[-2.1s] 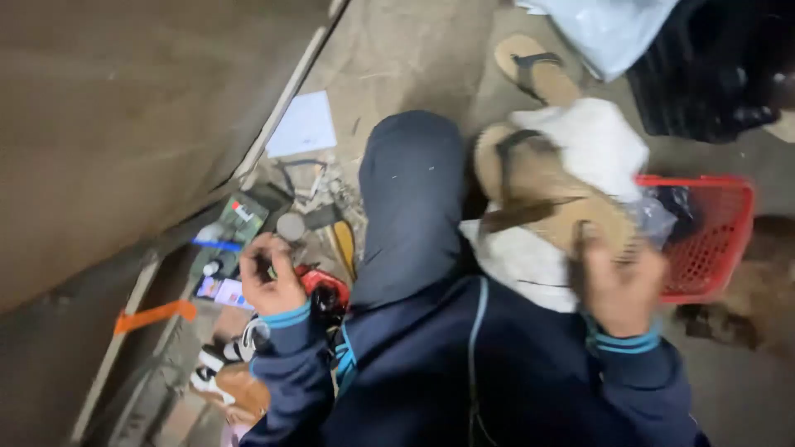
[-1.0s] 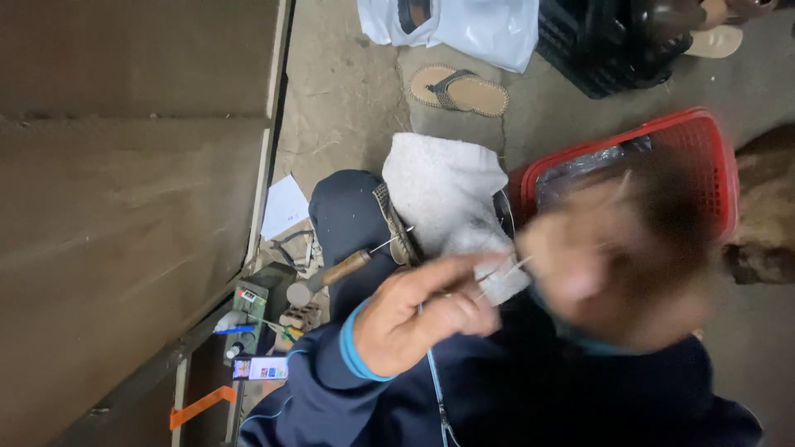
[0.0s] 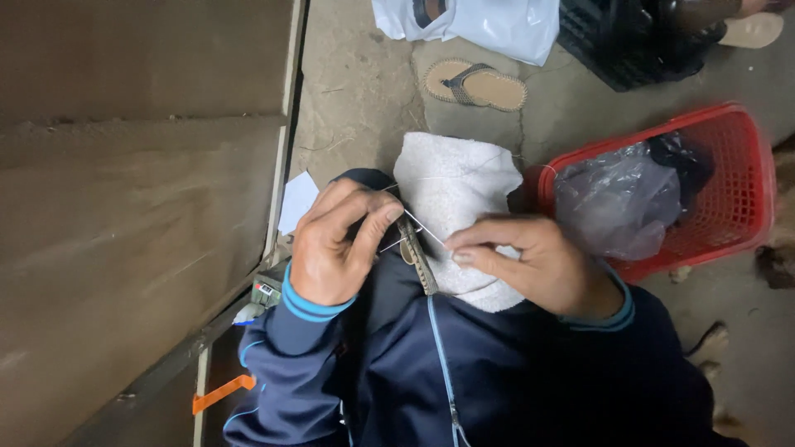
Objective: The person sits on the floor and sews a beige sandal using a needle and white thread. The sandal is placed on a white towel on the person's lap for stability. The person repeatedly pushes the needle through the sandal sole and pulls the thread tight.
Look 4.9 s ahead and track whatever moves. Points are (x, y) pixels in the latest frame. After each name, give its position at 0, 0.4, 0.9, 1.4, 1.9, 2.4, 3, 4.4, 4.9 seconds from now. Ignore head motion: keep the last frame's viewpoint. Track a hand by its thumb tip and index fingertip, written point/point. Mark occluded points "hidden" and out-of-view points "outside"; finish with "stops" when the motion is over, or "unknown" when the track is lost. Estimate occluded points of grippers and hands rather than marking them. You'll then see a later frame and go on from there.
beige sandal with dark straps: (414, 248) (414, 248) (414, 248) (408, 242) (407, 249) (407, 249) (407, 249) (412, 251) (467, 242)
wooden-handled sewing awl: (388, 247) (388, 247) (394, 242) (324, 256) (339, 270) (215, 301) (232, 263) (341, 283) hidden
white thread: (425, 230) (402, 215) (401, 212) (370, 246) (436, 234) (365, 251) (409, 240) (392, 251) (486, 276)
left hand: (391, 206)/(395, 208) (388, 215)/(383, 207) (404, 245)/(406, 246) (361, 259)/(322, 275) (386, 259)/(367, 224) (229, 284)/(232, 314) (237, 250)/(235, 275) (388, 265)/(391, 257) (528, 364)/(541, 352)
right hand: (460, 256)/(447, 247) (452, 232)/(436, 226) (443, 245)/(422, 225) (435, 250)/(410, 212) (462, 230)/(457, 225) (511, 233)/(507, 239) (791, 189)/(787, 194) (403, 282)/(416, 242) (530, 219)/(524, 246)

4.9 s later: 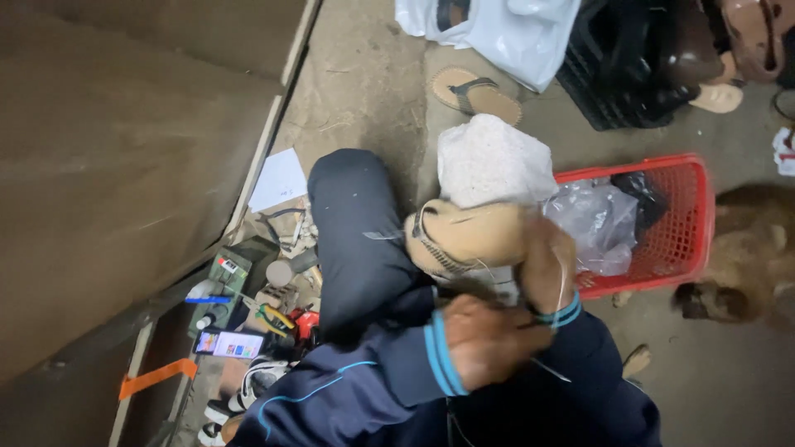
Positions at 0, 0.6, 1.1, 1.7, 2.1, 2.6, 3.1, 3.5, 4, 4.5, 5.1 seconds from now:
beige sandal with dark straps: (472, 236) (521, 197) (513, 202) (481, 205) (448, 212) (450, 210) (434, 221) (434, 221) (460, 204) (477, 197) (474, 196)
wooden-handled sewing awl: hidden hidden hidden (411, 246) (402, 221) (343, 232) (286, 242) (407, 242) (407, 224) (440, 219) (482, 207)
white thread: (484, 271) (400, 257) (413, 204) (396, 209) (358, 211) (358, 223) (376, 221) (423, 214) (435, 183) stops
left hand: (530, 351)/(544, 341) (264, 262)/(264, 257) (200, 235)/(182, 214) (443, 245)/(456, 235) (430, 216)/(425, 212) (237, 264)/(242, 253) (294, 235)/(289, 210) (422, 231)/(418, 203) (429, 221)/(423, 193) (439, 244)/(444, 216) (464, 234)/(477, 215)
right hand: (536, 220)/(524, 246) (624, 201)/(582, 211) (570, 217)/(564, 208) (508, 221)/(515, 219) (463, 225)/(472, 211) (450, 234)/(477, 186) (486, 251)/(485, 204) (579, 239)/(572, 292) (483, 225)/(477, 218) (501, 209)/(494, 214) (499, 218)/(493, 214)

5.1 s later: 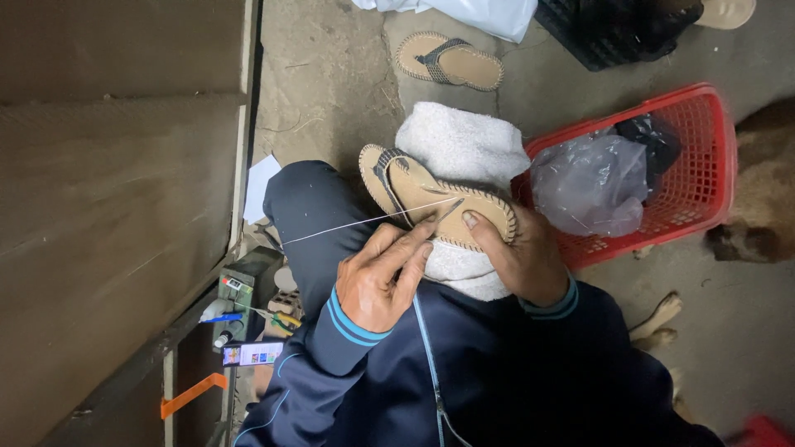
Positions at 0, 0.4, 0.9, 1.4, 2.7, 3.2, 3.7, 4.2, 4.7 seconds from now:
beige sandal with dark straps: (435, 199) (424, 205) (402, 215) (396, 220) (382, 234) stops
wooden-handled sewing awl: (440, 215) (423, 225) (397, 227) (392, 226) (371, 238) (339, 251) (335, 262) (349, 265) (343, 271)
white thread: (373, 220) (373, 220) (373, 220) (373, 220) (393, 242) (353, 231) (354, 244) (363, 242) (509, 218)
left hand: (425, 248)/(436, 224) (408, 253)/(420, 232) (374, 250)/(398, 231) (374, 246)/(396, 233) (371, 244)/(371, 246) (361, 249)/(332, 268) (359, 252)/(351, 271) (371, 254)/(358, 236) (374, 262)/(370, 269)
right hand: (467, 217)/(464, 210) (451, 222)/(454, 213) (409, 238)/(422, 224) (386, 261)/(408, 231) (409, 242)/(378, 219) (405, 240)/(377, 207) (433, 253)/(424, 255) (483, 254)/(478, 222) (633, 140)/(642, 130)

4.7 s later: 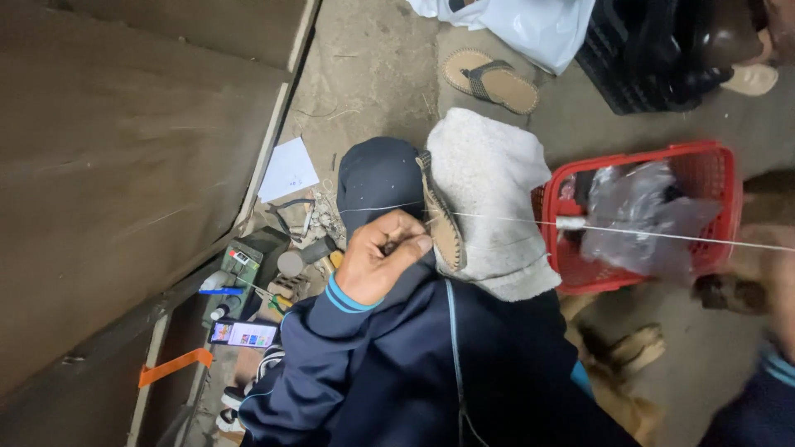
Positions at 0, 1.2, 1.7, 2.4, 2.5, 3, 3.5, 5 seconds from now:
beige sandal with dark straps: (441, 214) (441, 214) (465, 206) (473, 200) (473, 199) (474, 192) (478, 192) (486, 190)
wooden-handled sewing awl: (395, 245) (403, 238) (385, 274) (255, 248) (346, 243) (460, 243) (467, 247) (510, 187)
white thread: (547, 223) (405, 204) (434, 239) (416, 217) (428, 205) (493, 206) (517, 199) (482, 165)
left hand: (427, 240)/(422, 246) (411, 224)/(424, 216) (415, 279)/(415, 282) (261, 238)/(241, 225) (364, 211)/(360, 198) (480, 226)/(492, 216) (487, 231)/(497, 216) (494, 221)/(508, 197)
right hand: (651, 178)/(660, 170) (524, 251)/(524, 281) (490, 230)/(503, 206) (509, 221)/(513, 207) (510, 222)/(514, 204) (559, 209)/(567, 217) (547, 254)/(539, 205) (525, 196)/(522, 189)

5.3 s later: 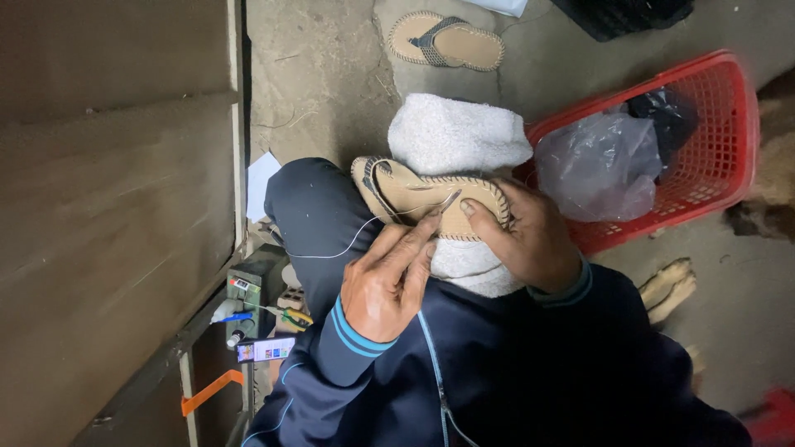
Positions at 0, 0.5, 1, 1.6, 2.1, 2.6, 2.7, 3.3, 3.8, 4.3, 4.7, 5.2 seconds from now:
beige sandal with dark straps: (430, 200) (430, 200) (399, 212) (378, 226) (378, 226) (378, 226) (379, 230) (377, 234) (377, 234) (397, 222) stops
wooden-handled sewing awl: (442, 206) (443, 208) (393, 225) (368, 234) (365, 233) (370, 237) (366, 237) (321, 262) (310, 268) (332, 266) (355, 273) (371, 255)
white thread: (360, 231) (360, 231) (360, 231) (419, 220) (400, 246) (396, 240) (394, 246) (340, 259) (326, 265) (376, 232) (382, 235) (391, 237)
left hand: (428, 246)/(441, 218) (429, 244)/(442, 217) (374, 250)/(396, 225) (362, 243)/(375, 235) (362, 238)/(367, 241) (369, 242)/(372, 243) (374, 246)/(370, 244) (350, 256)/(327, 268) (328, 250)/(339, 269) (358, 243)/(361, 235) (379, 257)/(389, 253) (393, 242)/(382, 239)
right hand: (467, 203)/(469, 195) (467, 204)/(473, 201) (407, 227)/(424, 224) (456, 201)/(454, 201) (413, 247)/(408, 242) (409, 241)/(392, 217) (415, 247)/(392, 210) (432, 252)/(420, 257) (402, 292)/(393, 224) (426, 260)/(453, 246) (421, 261)/(443, 246) (430, 257)/(464, 259)

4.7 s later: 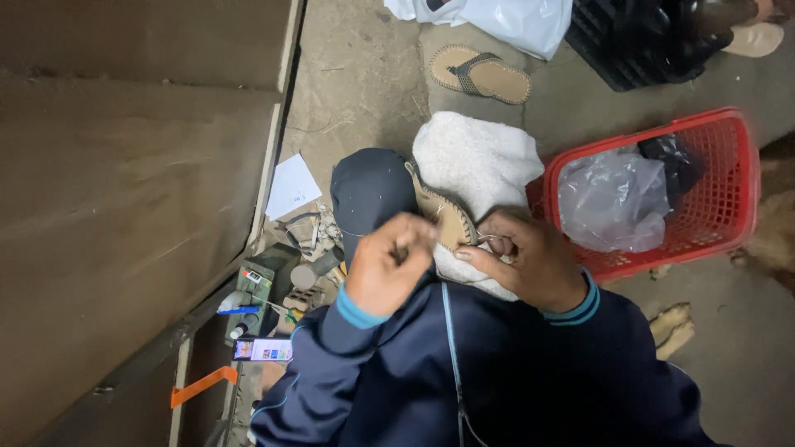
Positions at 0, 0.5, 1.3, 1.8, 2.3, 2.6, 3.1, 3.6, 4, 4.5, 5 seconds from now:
beige sandal with dark straps: (443, 214) (445, 217) (442, 219) (437, 219) (437, 219) (440, 216) (444, 211) (472, 216) (473, 216) (477, 213) (470, 215)
wooden-handled sewing awl: (401, 252) (411, 242) (217, 328) (375, 262) (407, 260) (425, 267) (442, 262) (435, 235) (483, 215) (509, 212) (480, 217)
white thread: (441, 211) (442, 219) (346, 264) (401, 232) (425, 235) (359, 247) (359, 243) (464, 212) (441, 213) stops
left hand: (426, 239)/(435, 236) (434, 232)/(423, 229) (235, 320)/(219, 335) (406, 248)/(392, 213) (435, 243)/(445, 230) (446, 251)/(455, 234) (456, 246)/(465, 230) (443, 245)/(452, 227) (472, 250)/(484, 223) (488, 244)/(505, 223) (463, 247)/(484, 225)
right hand: (460, 252)/(480, 241) (467, 250)/(499, 255) (469, 265)/(498, 253) (503, 216)/(500, 187) (526, 192)/(517, 207) (518, 233)/(515, 226) (475, 267)/(503, 256) (515, 238)/(529, 228) (510, 231)/(514, 235) (509, 226)/(511, 223) (483, 229)/(498, 228)

